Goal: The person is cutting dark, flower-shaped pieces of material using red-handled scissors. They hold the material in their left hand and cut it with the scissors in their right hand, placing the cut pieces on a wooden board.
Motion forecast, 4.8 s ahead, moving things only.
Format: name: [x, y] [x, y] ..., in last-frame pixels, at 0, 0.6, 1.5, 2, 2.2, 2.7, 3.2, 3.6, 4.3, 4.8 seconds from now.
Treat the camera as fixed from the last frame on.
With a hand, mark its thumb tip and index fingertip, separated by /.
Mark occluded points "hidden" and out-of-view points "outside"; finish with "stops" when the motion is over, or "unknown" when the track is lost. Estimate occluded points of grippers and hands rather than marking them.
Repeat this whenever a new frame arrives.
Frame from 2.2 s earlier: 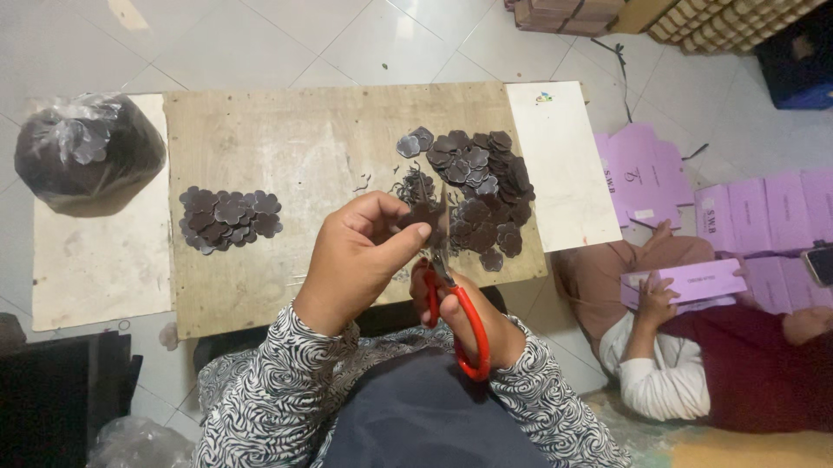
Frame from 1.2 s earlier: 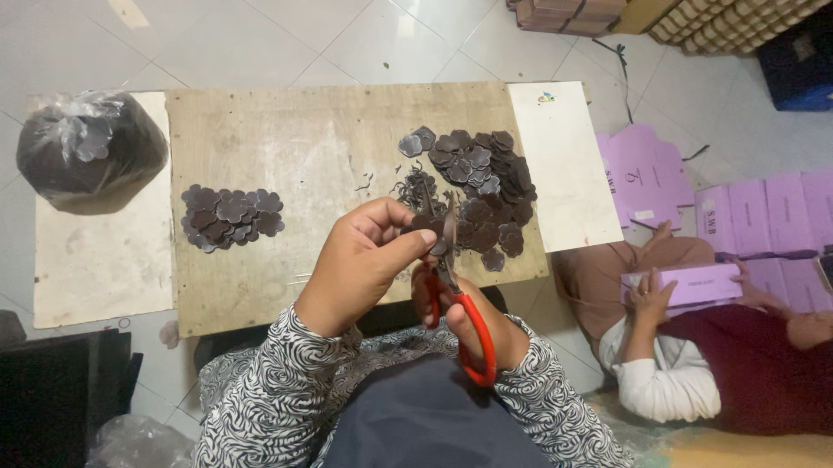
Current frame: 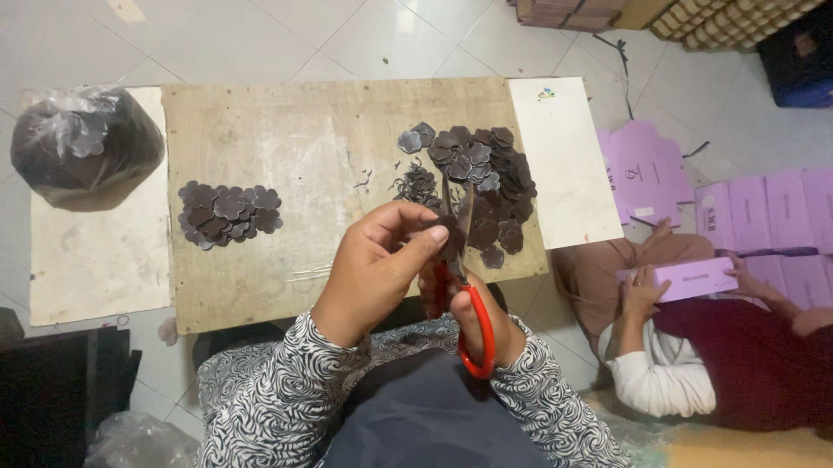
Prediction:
red-handled scissors: [459, 279] [460, 283] [465, 258] [447, 277] stops
dark flower-shaped piece: [441, 231] [442, 233] [430, 216] [418, 230] [417, 234] [413, 233] [406, 219] [403, 223] stops
left hand: [438, 234]/[440, 228] [435, 233]/[438, 237] [420, 217]/[420, 209] [412, 221]/[415, 225] [413, 221]/[415, 227] [412, 220]/[416, 227] [413, 223]/[407, 198] [410, 228]/[394, 201] stops
right hand: [467, 300]/[422, 283] [474, 307]/[417, 291] [464, 268]/[434, 272] [447, 298]/[415, 285] [446, 297]/[419, 285] [444, 286]/[436, 305] [440, 299]/[424, 299] [438, 303]/[427, 297] [446, 293]/[428, 306] [445, 299]/[435, 308]

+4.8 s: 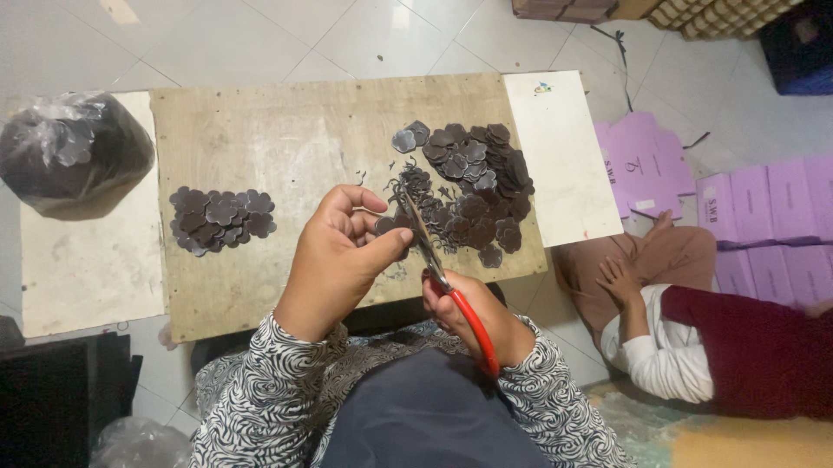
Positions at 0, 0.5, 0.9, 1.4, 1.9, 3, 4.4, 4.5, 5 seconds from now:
dark flower-shaped piece: [393, 229] [419, 215] [412, 220] [407, 220] [405, 218] [405, 210] [407, 219] [409, 218] [413, 222]
left hand: [401, 233]/[386, 209] [416, 228]/[422, 234] [411, 232]/[415, 235] [408, 229]/[412, 235] [404, 228]/[410, 233] [406, 222]/[409, 235] [407, 231]/[407, 243] stops
right hand: [442, 302]/[433, 310] [455, 291]/[436, 301] [449, 301]/[430, 301] [447, 298]/[431, 302] [448, 300]/[435, 306] [447, 296]/[433, 304] [443, 298]/[426, 304] [443, 294]/[426, 304] [447, 304]/[428, 304]

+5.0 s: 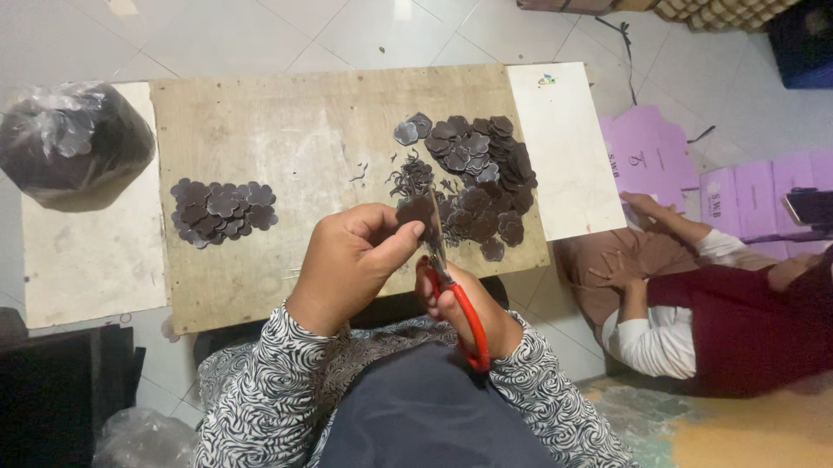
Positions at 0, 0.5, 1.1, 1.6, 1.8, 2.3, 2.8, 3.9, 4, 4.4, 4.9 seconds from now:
dark flower-shaped piece: [415, 214] [415, 218] [419, 221] [425, 230] [427, 235] [425, 236] [427, 232] [426, 226] [421, 226] [411, 223] [402, 219]
left hand: [414, 230]/[413, 239] [415, 230]/[416, 227] [418, 233]/[418, 230] [421, 236]/[421, 233] [429, 241]/[429, 241] [422, 240]/[428, 242] [427, 234]/[431, 239] [424, 227]/[427, 227] [421, 226]/[424, 226] [410, 223]/[415, 222] [404, 219]/[406, 222]
right hand: [448, 297]/[429, 297] [447, 298]/[424, 300] [451, 301]/[417, 292] [451, 308]/[416, 290] [455, 305]/[411, 279] [463, 311]/[413, 287] [467, 303]/[413, 277] [447, 281]/[427, 288] [445, 281]/[426, 288] [441, 280]/[430, 292] [437, 280]/[430, 295]

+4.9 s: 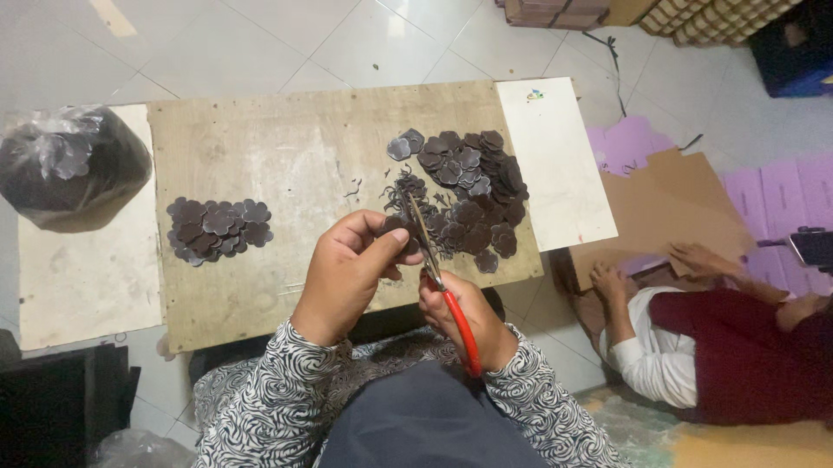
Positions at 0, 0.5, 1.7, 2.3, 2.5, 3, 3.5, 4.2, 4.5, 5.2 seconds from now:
dark flower-shaped piece: [397, 233] [393, 230] [396, 228] [405, 224] [405, 225] [404, 225] [401, 228] [417, 241] [419, 240] [421, 246]
left hand: [399, 233]/[401, 235] [399, 234]/[402, 232] [397, 238]/[394, 223] [406, 236]/[394, 222] [407, 236]/[394, 221] [403, 237]/[390, 221] [400, 238]/[385, 221] [419, 252]/[415, 246] [417, 247]/[414, 242] [418, 254]/[415, 248]
right hand: [433, 293]/[427, 307] [432, 292]/[426, 306] [434, 307]/[419, 310] [436, 309]/[417, 306] [436, 305]/[419, 306] [439, 307]/[428, 313] [436, 304]/[426, 313] [450, 316]/[418, 308] stops

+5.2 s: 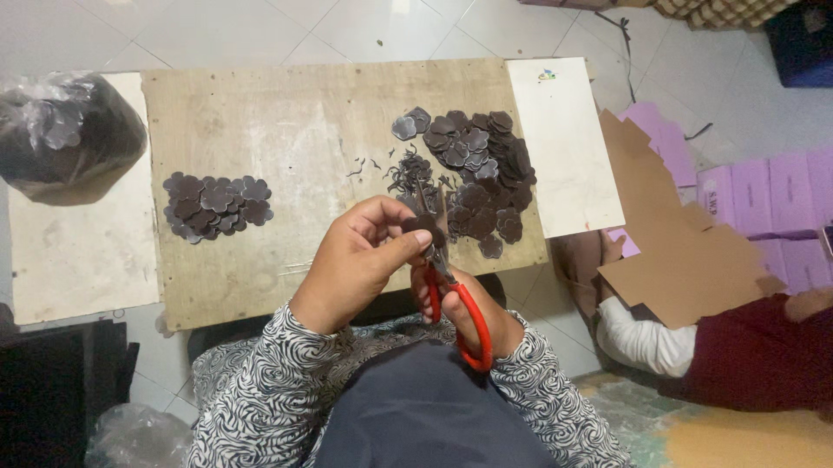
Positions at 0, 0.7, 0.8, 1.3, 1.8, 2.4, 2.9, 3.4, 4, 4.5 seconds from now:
dark flower-shaped piece: [424, 230] [422, 228] [420, 227] [411, 226] [405, 223] [406, 225] [401, 225] [398, 220] [384, 208] [385, 201]
left hand: [421, 238]/[419, 232] [424, 229]/[417, 231] [422, 230]/[414, 230] [413, 219]/[419, 219] [408, 217]/[410, 222] [411, 221]/[412, 227] [403, 219]/[405, 221] [399, 217]/[404, 219] [393, 212]/[397, 216] [391, 212]/[394, 217]
right hand: [457, 297]/[424, 299] [443, 281]/[422, 285] [441, 280]/[425, 287] [438, 278]/[427, 291] [435, 282]/[428, 297] [439, 282]/[425, 294] [435, 282]/[429, 300] [433, 282]/[429, 303] [424, 281]/[418, 299] [432, 282]/[426, 304]

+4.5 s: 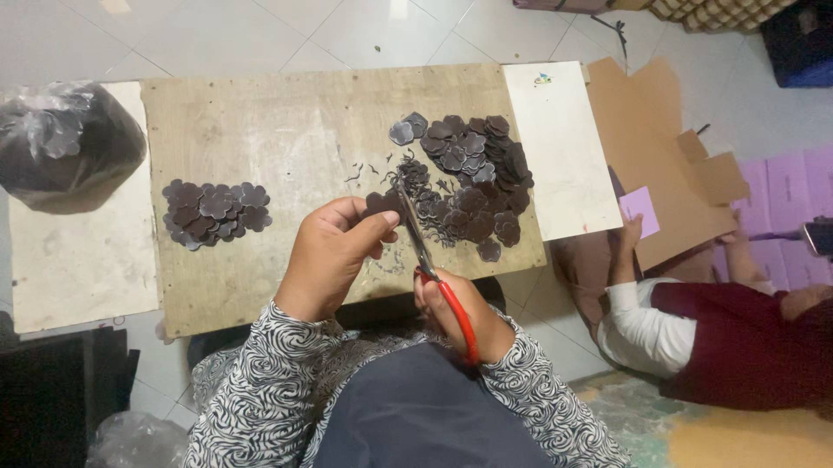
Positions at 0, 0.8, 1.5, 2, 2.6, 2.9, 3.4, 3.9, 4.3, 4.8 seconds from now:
dark flower-shaped piece: [383, 205] [397, 216] [397, 215] [397, 216] [396, 217] [395, 219] [387, 218] [390, 222] stops
left hand: [389, 217]/[392, 222] [402, 228]/[399, 239] [403, 227]/[399, 242] [403, 227]/[401, 240] [401, 229]/[401, 236] [399, 231]/[402, 233] [394, 230]/[395, 234] [398, 235]/[394, 243] [395, 233]/[394, 239] [400, 238]/[397, 245]
right hand: [430, 286]/[425, 308] [433, 305]/[412, 300] [429, 303]/[410, 297] [432, 298]/[411, 298] [433, 300]/[419, 301] [433, 300]/[420, 305] [429, 299]/[421, 307] [428, 306]/[418, 302] [426, 302]/[421, 304] [424, 309]/[415, 300]

